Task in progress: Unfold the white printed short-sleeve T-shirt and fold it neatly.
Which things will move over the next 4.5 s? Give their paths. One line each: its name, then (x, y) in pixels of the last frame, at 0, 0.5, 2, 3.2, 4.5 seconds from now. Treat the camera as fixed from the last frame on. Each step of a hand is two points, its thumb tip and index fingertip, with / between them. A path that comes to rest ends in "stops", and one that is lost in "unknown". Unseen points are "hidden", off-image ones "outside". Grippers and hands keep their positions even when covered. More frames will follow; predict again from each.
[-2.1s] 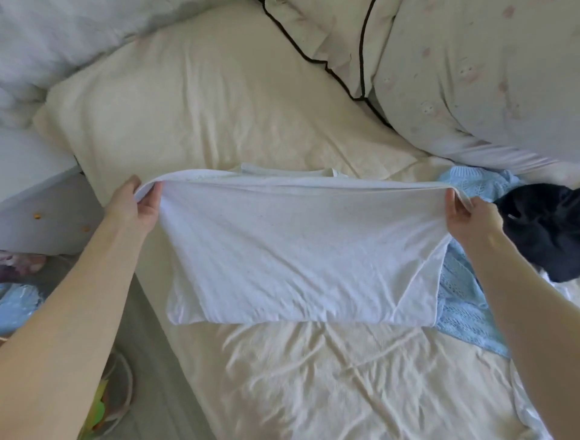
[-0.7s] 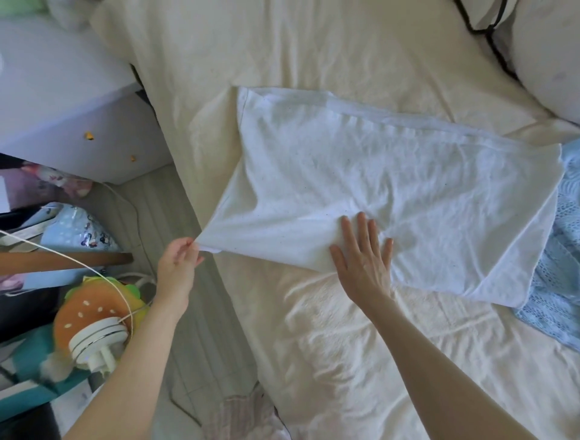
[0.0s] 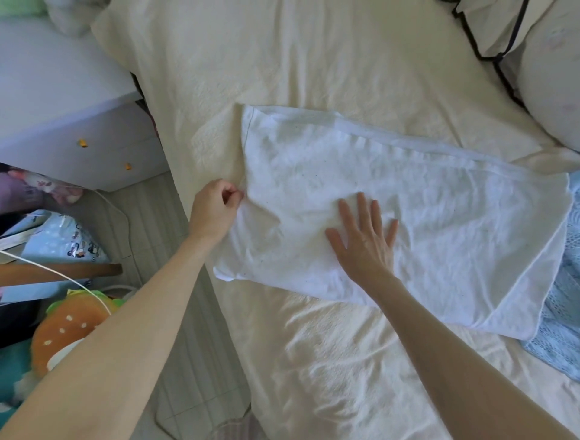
plain white T-shirt: (390, 218) (396, 221) (377, 214) (420, 209) (320, 222)
left hand: (236, 190)/(237, 193) (262, 130)/(251, 129) (392, 245)/(388, 218) (326, 199)/(356, 217) (249, 259)/(251, 256)
right hand: (330, 227)/(344, 196) (343, 185)/(353, 163) (537, 317)/(539, 320) (443, 242)/(432, 246) (393, 287)/(385, 295)

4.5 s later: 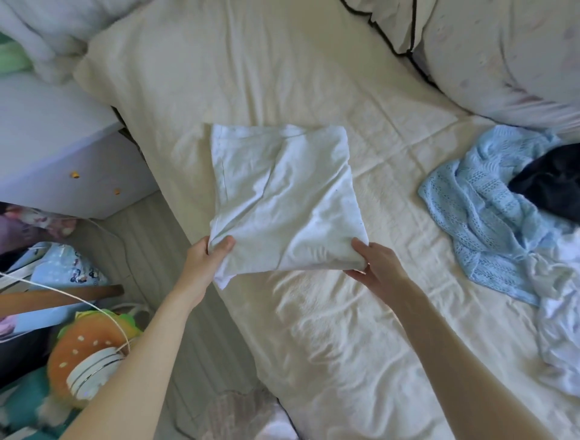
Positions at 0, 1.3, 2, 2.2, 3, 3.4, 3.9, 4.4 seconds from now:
plain white T-shirt: (285, 200) (362, 213) (344, 309) (340, 296) (339, 310) outside outside outside
left hand: (232, 238)/(234, 236) (275, 262)/(272, 251) (280, 254)/(284, 259) (296, 281)/(289, 252) (306, 282)/(289, 269) (406, 402)/(393, 385) outside outside
right hand: (350, 242)/(346, 250) (481, 310)/(486, 317) (446, 314)/(442, 316) (400, 313)/(410, 296) (413, 336)/(408, 332) outside outside outside

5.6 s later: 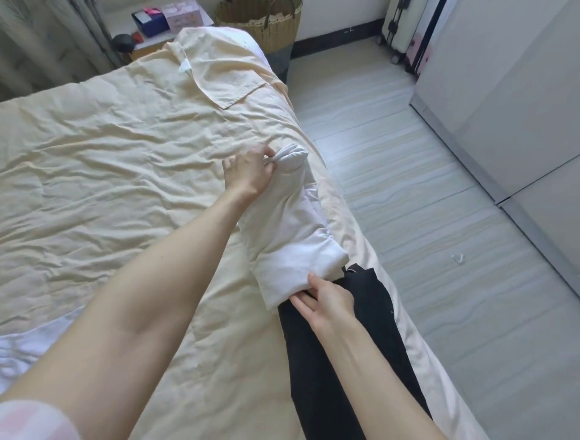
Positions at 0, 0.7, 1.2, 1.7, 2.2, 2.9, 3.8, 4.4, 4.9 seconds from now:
white T-shirt with pink lettering: (27, 349) (27, 349) (27, 349) (27, 349) (27, 349) (27, 349) outside hidden hidden
left hand: (273, 161)/(272, 149) (316, 242)/(317, 219) (216, 386)/(199, 329) outside unknown
right hand: (303, 277)/(302, 277) (341, 280)/(340, 265) (324, 382)/(331, 309) outside unknown

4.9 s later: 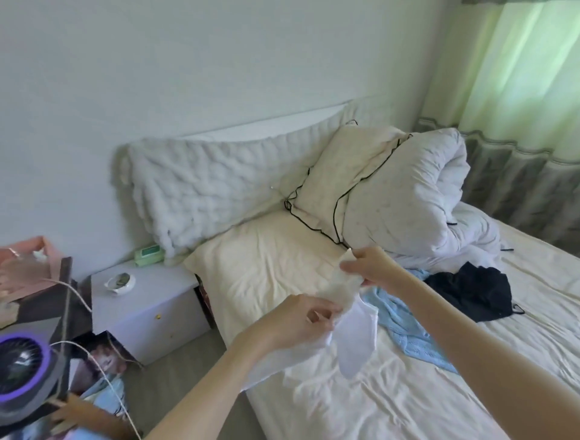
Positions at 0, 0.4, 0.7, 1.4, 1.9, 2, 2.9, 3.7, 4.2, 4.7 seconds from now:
white T-shirt with pink lettering: (337, 327) (338, 287) (335, 285) (339, 298) (314, 246) (301, 253) (301, 295) (344, 372) (330, 379) (316, 334)
left hand: (332, 323)/(343, 309) (282, 247)/(289, 217) (321, 242)/(326, 209) (277, 246)/(264, 257) (261, 172)/(259, 186) (259, 176)/(259, 185) (256, 218)/(240, 222) (267, 327)/(263, 334) (276, 294)/(270, 299) (283, 269)/(275, 274)
right hand: (343, 268)/(349, 270) (327, 231)/(333, 235) (357, 214)/(340, 216) (368, 221)/(366, 222) (387, 191)/(380, 194) (381, 203)/(376, 206) (382, 229)/(371, 220) (405, 325)/(420, 343) (382, 293)/(386, 301) (347, 271)/(349, 274)

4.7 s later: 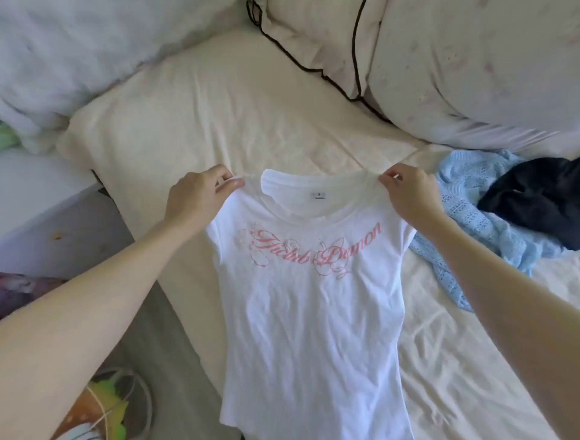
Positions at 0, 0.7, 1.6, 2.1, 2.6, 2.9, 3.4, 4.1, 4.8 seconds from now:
white T-shirt with pink lettering: (313, 304) (309, 286) (302, 290) (301, 290) (299, 281) (294, 278) (304, 289) (323, 296) (321, 288)
left hand: (240, 175)/(224, 184) (216, 223)/(226, 212) (199, 208)/(201, 206) (228, 236)/(225, 237) (231, 257)/(230, 254) (232, 260)/(229, 253) (266, 278)/(269, 249) (298, 273)/(295, 242) (367, 205)/(360, 208)
right hand: (383, 173)/(384, 177) (263, 278)/(270, 255) (251, 283)/(259, 256) (293, 222)/(295, 220) (244, 189)/(246, 190) (248, 208)/(248, 193) (349, 263)/(352, 252) (415, 257)/(421, 247) (353, 269)/(368, 263)

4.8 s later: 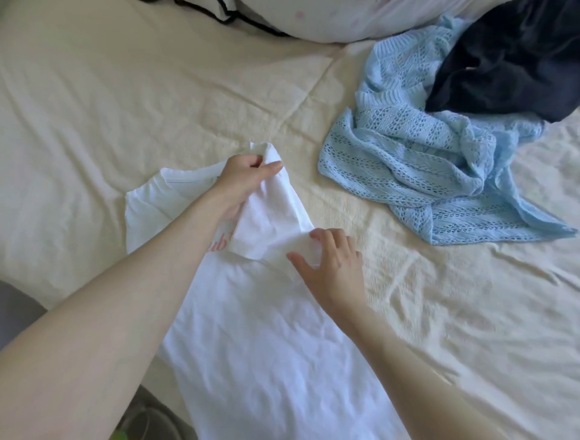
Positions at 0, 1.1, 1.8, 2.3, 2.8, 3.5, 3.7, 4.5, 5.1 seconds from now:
white T-shirt with pink lettering: (258, 290) (262, 290) (252, 298) (249, 299) (246, 327) (198, 272) (208, 246) (220, 228) (258, 191)
left hand: (281, 163)/(277, 168) (261, 194)/(261, 172) (152, 322)/(125, 304) (200, 430)/(202, 431) outside (34, 293)/(37, 299) (58, 220)/(62, 221) (137, 307)/(138, 303) (328, 244)/(315, 216)
right hand: (291, 251)/(311, 233) (307, 251)/(312, 224) (279, 358)/(278, 320) (381, 370)/(392, 350) (409, 429)/(409, 439) (345, 177)/(342, 190) (311, 138)/(307, 140) (330, 256)/(332, 254) (368, 203)/(343, 217)

